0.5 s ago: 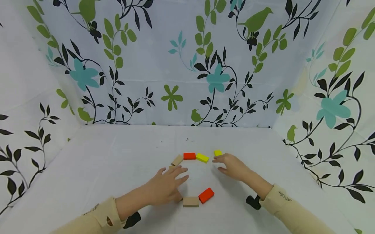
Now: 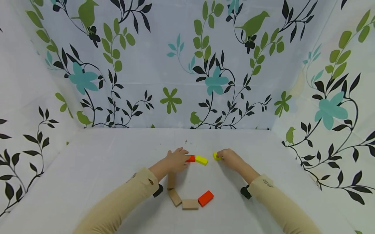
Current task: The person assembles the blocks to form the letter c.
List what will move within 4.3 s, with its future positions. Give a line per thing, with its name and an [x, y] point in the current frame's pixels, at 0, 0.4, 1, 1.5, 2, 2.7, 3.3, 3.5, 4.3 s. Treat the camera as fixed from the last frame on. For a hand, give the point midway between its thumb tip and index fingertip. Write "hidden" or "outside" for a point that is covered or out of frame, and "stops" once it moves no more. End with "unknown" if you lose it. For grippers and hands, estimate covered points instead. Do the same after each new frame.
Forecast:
yellow block: [217, 156] [216, 159] [215, 165] [215, 169] [213, 175] [211, 180] [209, 185] [209, 185] [212, 186]
left hand: [186, 161] [185, 163] [188, 162] [195, 167] [193, 167] [197, 167] [169, 164] [156, 167] [164, 184]
right hand: [216, 158] [214, 162] [214, 167] [214, 171] [212, 177] [210, 183] [208, 188] [208, 188] [210, 190]

